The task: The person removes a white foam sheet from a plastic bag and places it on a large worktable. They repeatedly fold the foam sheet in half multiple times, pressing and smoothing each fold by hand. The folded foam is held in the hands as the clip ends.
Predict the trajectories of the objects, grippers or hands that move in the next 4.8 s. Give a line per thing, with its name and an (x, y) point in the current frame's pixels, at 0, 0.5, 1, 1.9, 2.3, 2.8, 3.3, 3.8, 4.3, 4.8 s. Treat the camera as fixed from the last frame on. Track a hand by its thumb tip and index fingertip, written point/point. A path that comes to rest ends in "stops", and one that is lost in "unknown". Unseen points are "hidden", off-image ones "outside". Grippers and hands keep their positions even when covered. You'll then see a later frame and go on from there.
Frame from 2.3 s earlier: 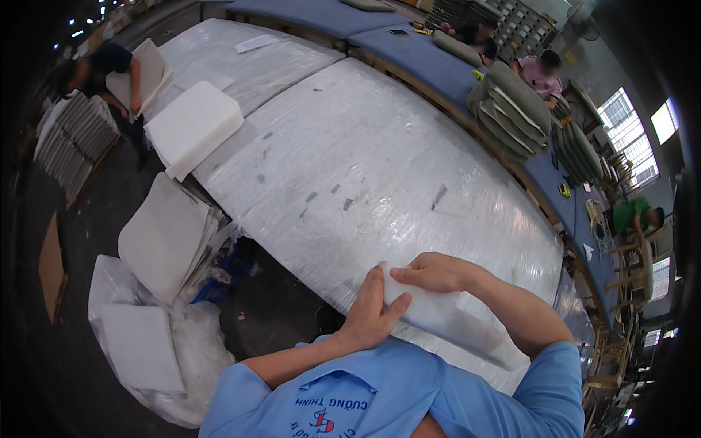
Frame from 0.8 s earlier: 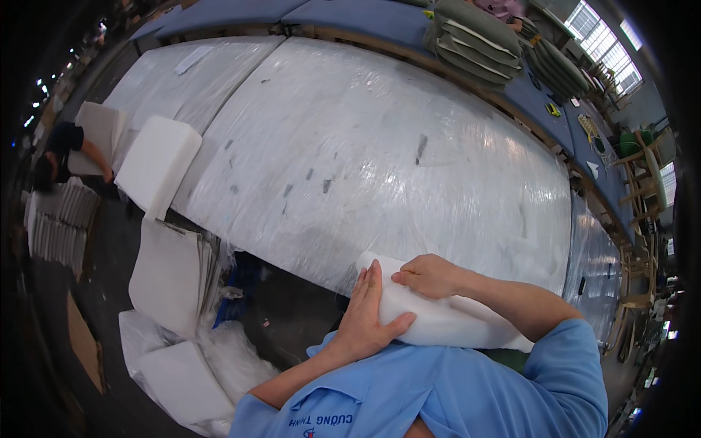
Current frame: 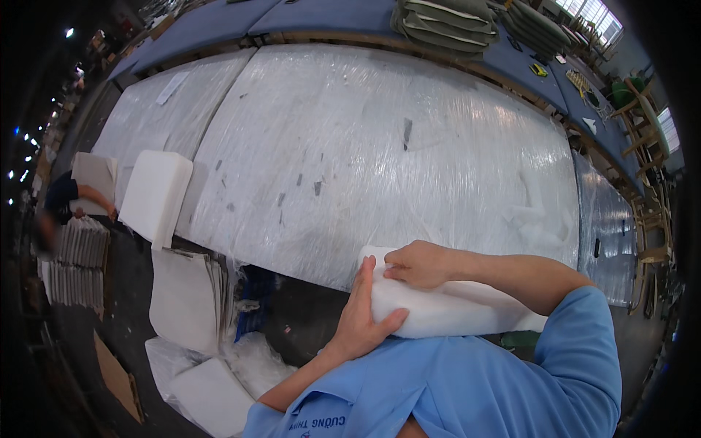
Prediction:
white foam pad: (447, 301) (458, 292) (460, 292) (473, 286) (466, 288) (457, 284) (468, 279) (479, 267) (474, 275) (467, 273)
left hand: (401, 313)/(364, 259) (396, 304)/(366, 252) (397, 293)/(385, 249) (408, 277)/(420, 260) (405, 258)/(406, 258) (403, 262)/(400, 239) (432, 284)/(415, 244) (446, 260)/(441, 232) (442, 258)/(431, 255) (437, 261)/(427, 260)
right hand: (386, 275)/(397, 274) (428, 257)/(439, 259) (430, 252)/(434, 254) (431, 286)/(440, 275) (436, 271)/(443, 265) (431, 260)/(437, 254) (474, 208)/(472, 205) (472, 279)/(473, 265) (472, 269)/(477, 261) (466, 263)/(470, 259)

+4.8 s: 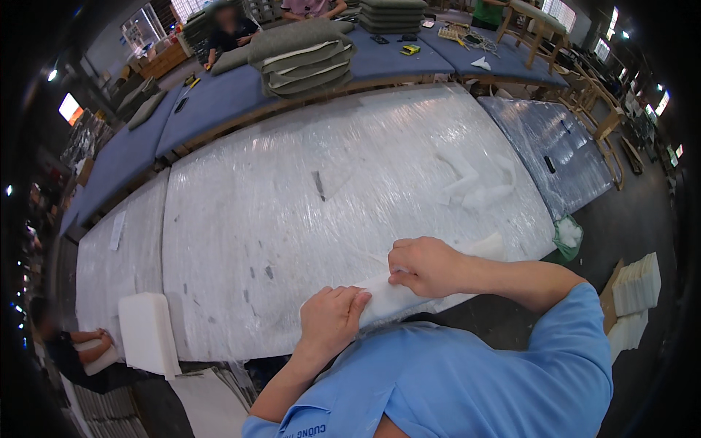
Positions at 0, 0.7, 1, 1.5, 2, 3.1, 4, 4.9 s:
white foam pad: (403, 288) (406, 275) (406, 266) (404, 270) (409, 258) (431, 242) (415, 265) (412, 280)
left hand: (367, 294)/(363, 295) (397, 283)/(376, 256) (405, 265)/(396, 248) (402, 262)/(392, 260) (423, 243)/(409, 239) (426, 235)/(421, 230) (428, 247)/(423, 250) (439, 272)/(395, 260)
right hand: (395, 281)/(400, 275) (460, 225)/(453, 211) (434, 258)/(437, 250) (431, 248)/(436, 242) (487, 200)/(481, 190) (476, 227)/(475, 219) (446, 241)/(453, 237) (413, 256)/(424, 258)

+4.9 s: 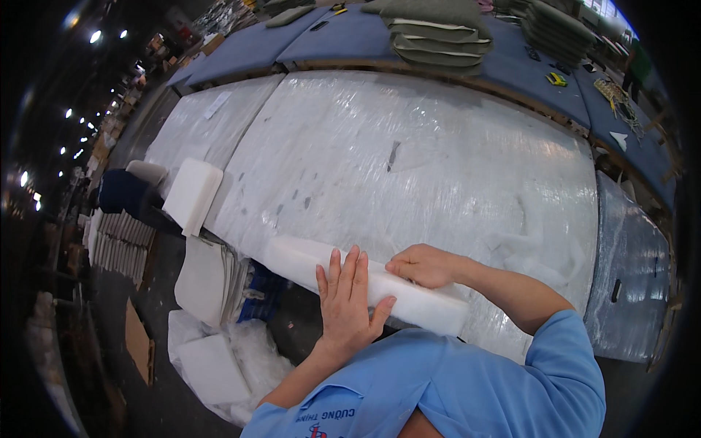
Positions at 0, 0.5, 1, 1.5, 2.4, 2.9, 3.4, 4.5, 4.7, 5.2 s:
white foam pad: (367, 285) (364, 285) (367, 294) (361, 295) (356, 300) (342, 266) (382, 275) (403, 280) (408, 282) (415, 275)
left hand: (389, 297)/(359, 257) (395, 304)/(352, 254) (394, 301)/(384, 289) (266, 275)/(262, 257) (270, 258)/(286, 247) (251, 223)/(280, 225) (372, 278)/(386, 261) (410, 315)/(408, 271) (424, 329)/(436, 300) (416, 319)/(459, 284)
right hand: (387, 267)/(402, 277) (369, 277)/(384, 282) (426, 241)/(425, 249) (421, 280)/(420, 279) (443, 292)/(434, 290) (414, 267)/(404, 256) (419, 258)/(418, 264) (416, 283)/(419, 283) (449, 290)/(447, 289) (487, 332)/(487, 332)

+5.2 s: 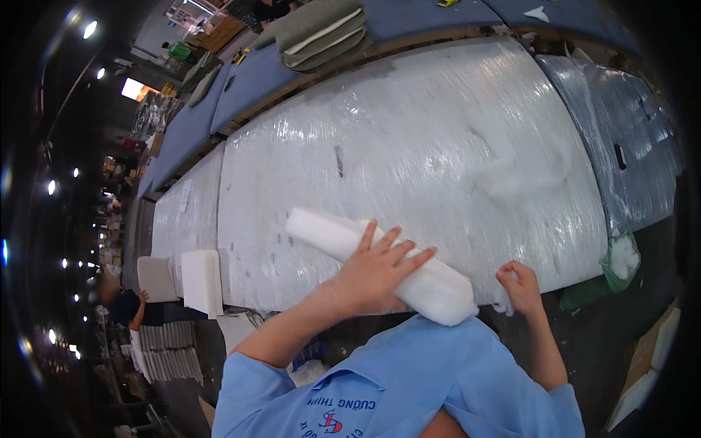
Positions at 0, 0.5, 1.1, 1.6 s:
white foam pad: (381, 263) (400, 278) (432, 271) (426, 268)
small white batting scrap: (503, 298) (480, 331) (497, 280) (470, 286)
left hand: (407, 301)/(428, 249) (365, 287)/(387, 256) (460, 299)/(475, 269) (462, 286)/(459, 280)
right hand: (498, 275)/(500, 275) (471, 326)/(475, 311) (485, 281)/(488, 271) (459, 291)/(460, 284)

